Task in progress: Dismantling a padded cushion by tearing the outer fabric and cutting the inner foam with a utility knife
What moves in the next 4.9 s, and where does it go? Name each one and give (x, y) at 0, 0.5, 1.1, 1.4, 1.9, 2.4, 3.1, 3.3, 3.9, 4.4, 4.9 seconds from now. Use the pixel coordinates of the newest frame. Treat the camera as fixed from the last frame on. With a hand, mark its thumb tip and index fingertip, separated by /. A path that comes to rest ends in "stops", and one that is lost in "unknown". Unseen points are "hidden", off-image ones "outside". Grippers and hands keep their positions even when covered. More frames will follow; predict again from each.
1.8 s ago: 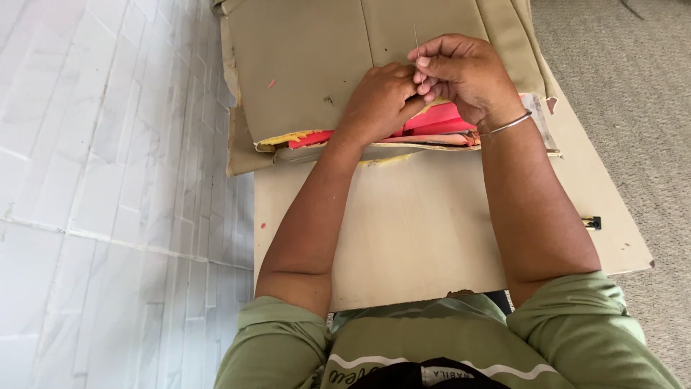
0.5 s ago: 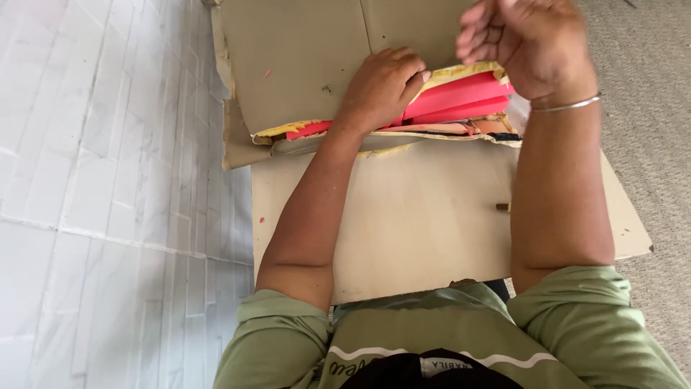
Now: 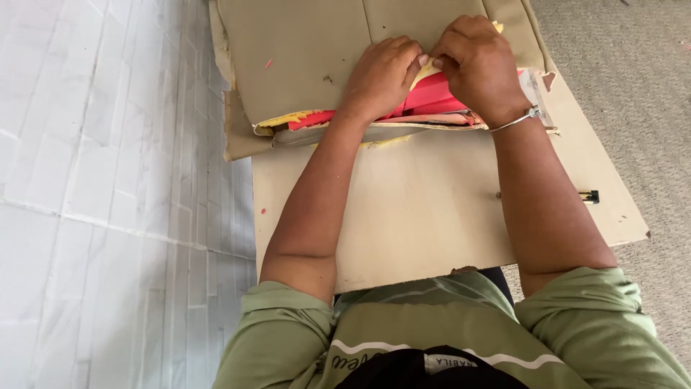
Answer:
left hand: (424, 57)/(416, 66) (420, 57)/(414, 63) (421, 66)/(412, 70) (424, 74)/(419, 69) (424, 72)/(419, 74) (419, 69)/(423, 66) (426, 70)/(420, 67) (420, 70)/(421, 63) (408, 60)/(419, 54) (425, 66)/(422, 60) (427, 69)/(421, 70)
right hand: (444, 54)/(436, 59) (447, 52)/(444, 41) (430, 62)/(433, 47) (437, 64)/(435, 65) (442, 68)/(440, 68) (478, 40)/(481, 41) (443, 63)/(442, 67) (439, 71)/(441, 69) (471, 58)/(479, 59) (449, 70)/(446, 51) (439, 75)/(445, 73)

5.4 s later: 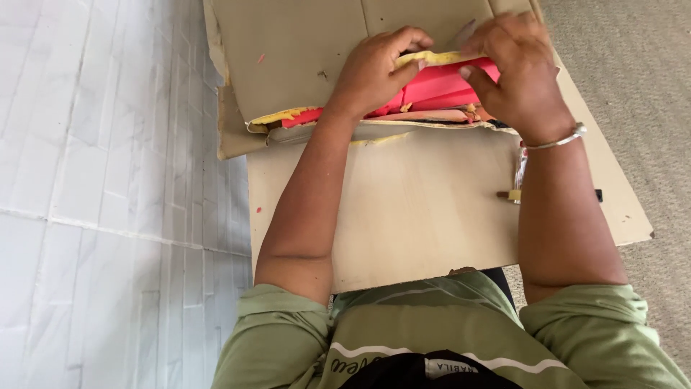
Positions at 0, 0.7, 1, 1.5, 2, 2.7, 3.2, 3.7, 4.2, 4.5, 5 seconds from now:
beige padded cushion with foam-lined cover: (374, 48) (377, 49) (376, 53) (380, 51) (380, 60) (374, 50) (375, 61) stops
white glue tube with red nozzle: (521, 168) (521, 168) (521, 168) (521, 168) (521, 168) (527, 158) (481, 42) (478, 34) (467, 47) (458, 59) (453, 64)
left hand: (423, 60)/(431, 47) (430, 70)/(418, 89) (416, 120)/(417, 85) (427, 91)/(410, 92) (433, 98)/(423, 80) (432, 100)/(433, 54) (422, 44)/(414, 59) (416, 24)/(411, 40) (416, 49)/(416, 39) (416, 42)/(416, 25) (411, 43)/(411, 28)
right hand: (465, 67)/(464, 55) (440, 76)/(431, 85) (439, 83)/(430, 81) (468, 77)/(447, 66) (463, 95)/(453, 81) (512, 143)/(520, 132) (486, 56)/(480, 26) (493, 42)/(483, 27) (461, 53)/(466, 40) (464, 56)/(445, 34) (443, 55)/(444, 41)

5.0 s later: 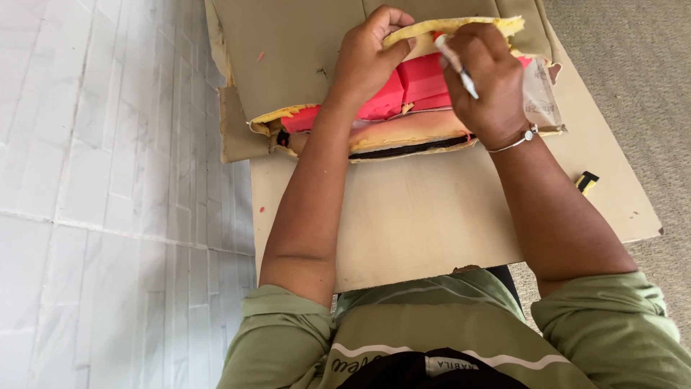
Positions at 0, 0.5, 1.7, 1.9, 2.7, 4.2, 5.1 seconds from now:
beige padded cushion with foam-lined cover: (378, 56) (378, 55) (382, 30) (379, 30) (382, 27) (387, 34) (383, 35)
white glue tube with red nozzle: (455, 63) (454, 67) (436, 63) (429, 65) (442, 60) (439, 78) (418, 69)
left hand: (412, 41)/(412, 26) (408, 31)/(410, 21) (396, 26)/(410, 19) (398, 28)/(409, 16) (392, 47)/(389, 39) (382, 49)/(388, 55) (381, 42)/(390, 51)
right hand: (444, 54)/(445, 39) (449, 58)/(449, 44) (434, 59)/(430, 41) (420, 63)/(421, 49) (429, 61)/(431, 49) (427, 80)/(430, 69) (409, 66)/(412, 55)

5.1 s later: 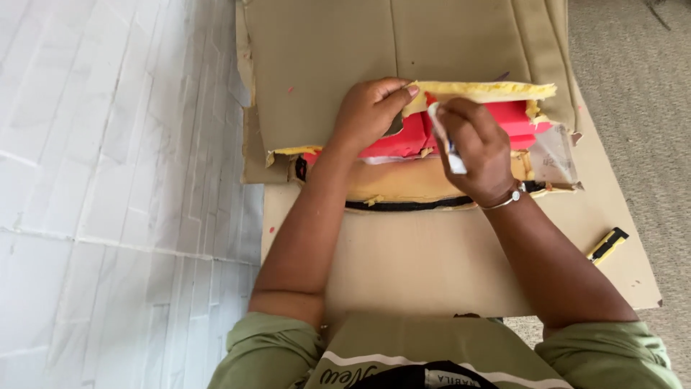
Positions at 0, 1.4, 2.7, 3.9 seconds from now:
beige padded cushion with foam-lined cover: (410, 86) (396, 102) (401, 106) (406, 93)
yellow and black utility knife: (605, 249) (605, 249) (583, 264) (417, 94)
white glue tube with red nozzle: (444, 136) (348, 143) (406, 220) (406, 220)
left hand: (408, 93)/(416, 101) (329, 95)/(324, 110) (333, 93)/(321, 109) (335, 93)/(335, 99)
right hand: (434, 124)/(439, 115) (352, 128)/(342, 120) (581, 238)/(623, 243) (432, 100)/(442, 82)

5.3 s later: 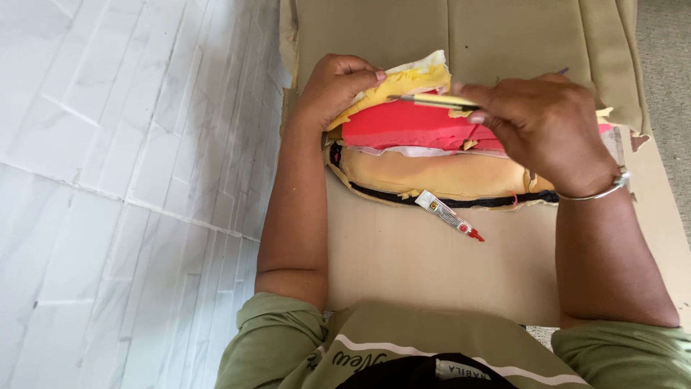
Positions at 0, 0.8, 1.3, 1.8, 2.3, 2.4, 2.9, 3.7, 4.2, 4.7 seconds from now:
yellow and black utility knife: (459, 103) (424, 115) (432, 103) (460, 93) (458, 104) (456, 107) (463, 103) (467, 98) (484, 83) (459, 103)
left hand: (383, 77)/(382, 83) (385, 77)/(381, 85) (385, 75)/(381, 87) (386, 76)/(378, 91) (385, 76)/(381, 89) (386, 82)/(386, 90) (394, 76)/(383, 96) (400, 80)/(394, 86) (398, 76)/(393, 82) (394, 76)/(391, 83)
right hand: (475, 105)/(461, 90) (449, 111)/(404, 108) (464, 106)/(416, 92) (475, 100)/(449, 81) (503, 102)/(452, 96) (498, 110)/(449, 94) (503, 104)/(456, 90) (490, 108)/(453, 81) (510, 84)/(480, 69) (501, 112)/(456, 89)

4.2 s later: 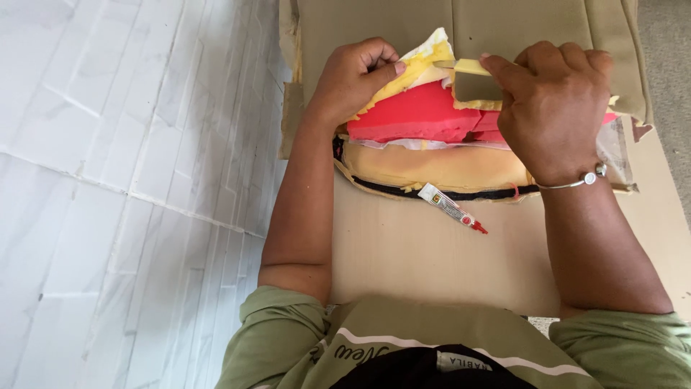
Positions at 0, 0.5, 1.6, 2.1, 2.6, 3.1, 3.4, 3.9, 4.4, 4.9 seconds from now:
yellow and black utility knife: (491, 68) (470, 87) (506, 68) (448, 99) (464, 89) (459, 90) (497, 73) (502, 81) (476, 83) (498, 66)
right hand: (515, 72)/(485, 57) (506, 99)/(461, 77) (535, 87)/(501, 58) (483, 100)/(437, 89) (490, 95)/(455, 78) (477, 90)/(446, 79) (522, 83)/(488, 60) (533, 84)/(495, 74) (497, 89)/(467, 74) (523, 74)/(491, 58)

